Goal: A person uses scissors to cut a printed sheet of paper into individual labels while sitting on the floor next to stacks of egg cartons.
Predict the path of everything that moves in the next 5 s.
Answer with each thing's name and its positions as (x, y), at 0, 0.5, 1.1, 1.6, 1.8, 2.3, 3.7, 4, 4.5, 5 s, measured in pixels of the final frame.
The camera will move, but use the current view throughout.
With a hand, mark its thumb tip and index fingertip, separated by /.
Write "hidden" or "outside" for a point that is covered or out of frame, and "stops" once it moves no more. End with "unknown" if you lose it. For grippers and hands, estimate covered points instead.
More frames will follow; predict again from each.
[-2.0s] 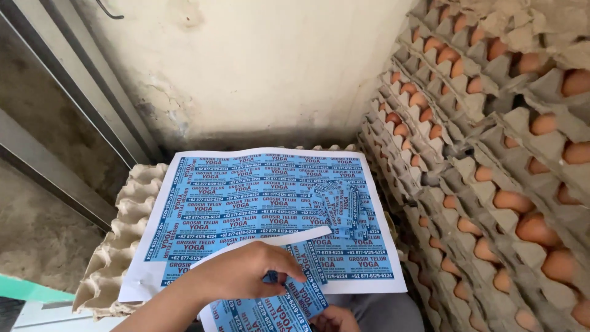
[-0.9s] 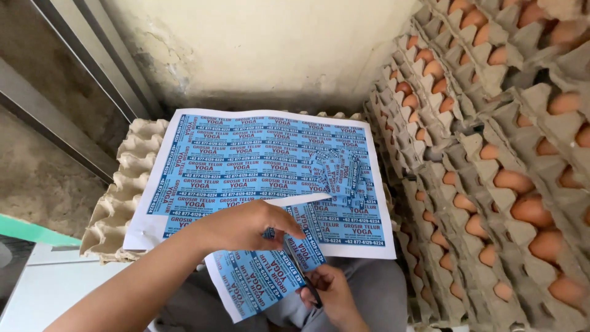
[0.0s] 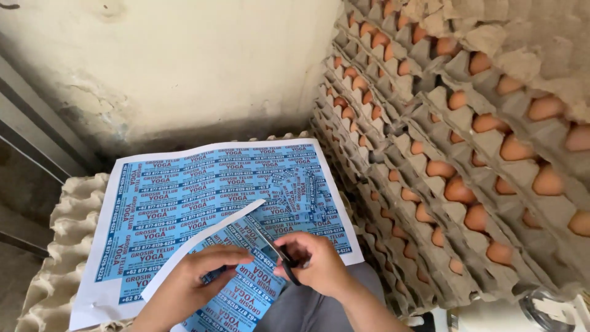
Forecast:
black-handled scissors: (281, 255) (322, 173) (263, 274) (283, 271) (285, 274) (281, 272) (266, 330) stops
partly cut blue label sheet: (226, 281) (204, 252) (204, 267) (212, 279) (214, 271) (215, 273) (190, 257) (187, 257) (192, 257) (194, 258)
single blue label: (275, 257) (318, 202) hidden hidden hidden hidden hidden hidden hidden hidden
left hand: (235, 274)/(253, 258) (224, 268)/(242, 245) (208, 272)/(185, 229) (208, 331)/(163, 307) (217, 322)/(202, 293) (208, 331)/(196, 297) (193, 296)/(184, 270) (190, 295)/(181, 271) (196, 297)/(187, 273) (197, 298)/(190, 273)
right hand: (274, 273)/(274, 244) (311, 184)/(328, 171) (250, 283)/(261, 259) (264, 280)/(275, 259) (268, 282)/(279, 261) (262, 282)/(273, 256) outside/(266, 325) outside/(269, 326) outside/(267, 324) outside/(266, 324)

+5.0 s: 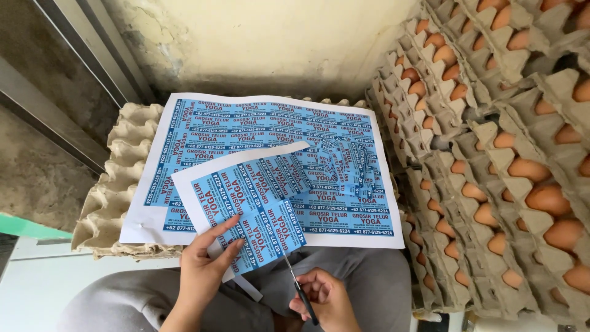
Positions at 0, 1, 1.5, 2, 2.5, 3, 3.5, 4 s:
partly cut blue label sheet: (242, 206) (241, 206) (245, 210) (245, 210) (248, 212) (248, 212) (254, 217) (254, 217)
left hand: (241, 245)/(237, 219) (241, 245)/(236, 219) (243, 248)/(239, 223) (243, 249)/(240, 223) (247, 252)/(243, 227) (246, 252)/(244, 227) stops

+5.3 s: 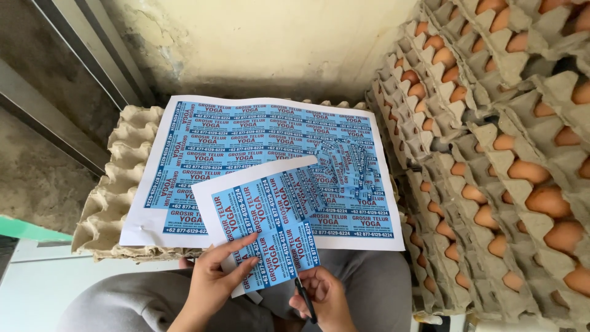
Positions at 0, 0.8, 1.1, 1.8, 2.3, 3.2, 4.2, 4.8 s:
left hand: (256, 261)/(256, 236) (259, 263)/(258, 239) (258, 264)/(258, 238) (260, 265)/(260, 239) (260, 265)/(260, 239) (261, 268)/(261, 241) stops

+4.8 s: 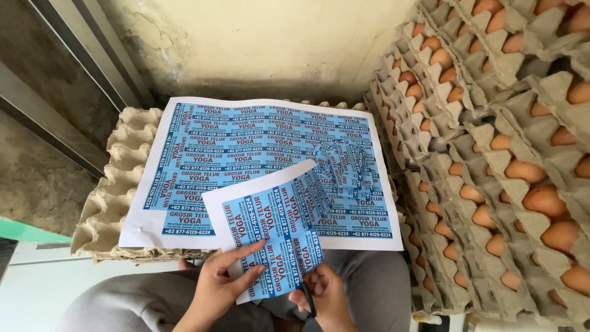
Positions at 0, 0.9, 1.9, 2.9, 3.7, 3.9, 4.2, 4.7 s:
black-handled scissors: (303, 286) (304, 286) (304, 302) (342, 225) (357, 211) (368, 192) (376, 182) (374, 201)
partly cut blue label sheet: (266, 229) (269, 230) (244, 224) (264, 275) (288, 229) (299, 200) (308, 181) (299, 202)
left hand: (263, 270)/(262, 244) (264, 272)/(265, 245) (237, 258)/(233, 230) (228, 278)/(240, 247) (193, 251)/(209, 191) (252, 227)/(217, 176) (263, 210)/(224, 167) (266, 236)/(242, 201)
right hand: (291, 293)/(307, 283) (292, 293)/(301, 275) (292, 309)/(289, 297) (320, 233)/(322, 210) (330, 218)/(341, 199) (342, 195)/(357, 176) (352, 181)/(368, 165) (348, 201)/(362, 182)

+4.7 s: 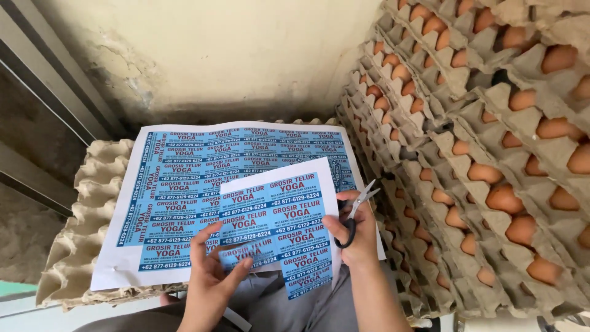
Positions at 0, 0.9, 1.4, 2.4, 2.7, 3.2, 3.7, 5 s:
black-handled scissors: (351, 216) (290, 303) (292, 295) (286, 296) stops
partly cut blue label sheet: (279, 223) (269, 235) (271, 236) stops
left hand: (248, 262)/(222, 228) (250, 261)/(247, 233) (251, 264)/(249, 237) (253, 268)/(252, 241) stops
right hand: (326, 218)/(339, 198) (281, 312)/(287, 302) (279, 299)/(284, 297) (272, 301)/(284, 299) (272, 303)/(286, 301) (272, 301)/(286, 300) (270, 303)/(282, 299) (273, 303)/(278, 295)

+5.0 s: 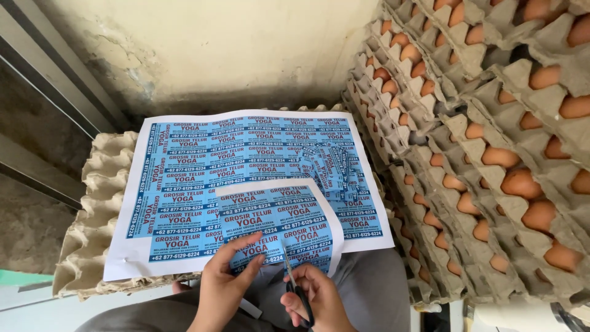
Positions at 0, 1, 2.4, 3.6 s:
left hand: (261, 261)/(259, 236) (264, 262)/(264, 238) (269, 267)/(272, 245) (266, 265)/(266, 238)

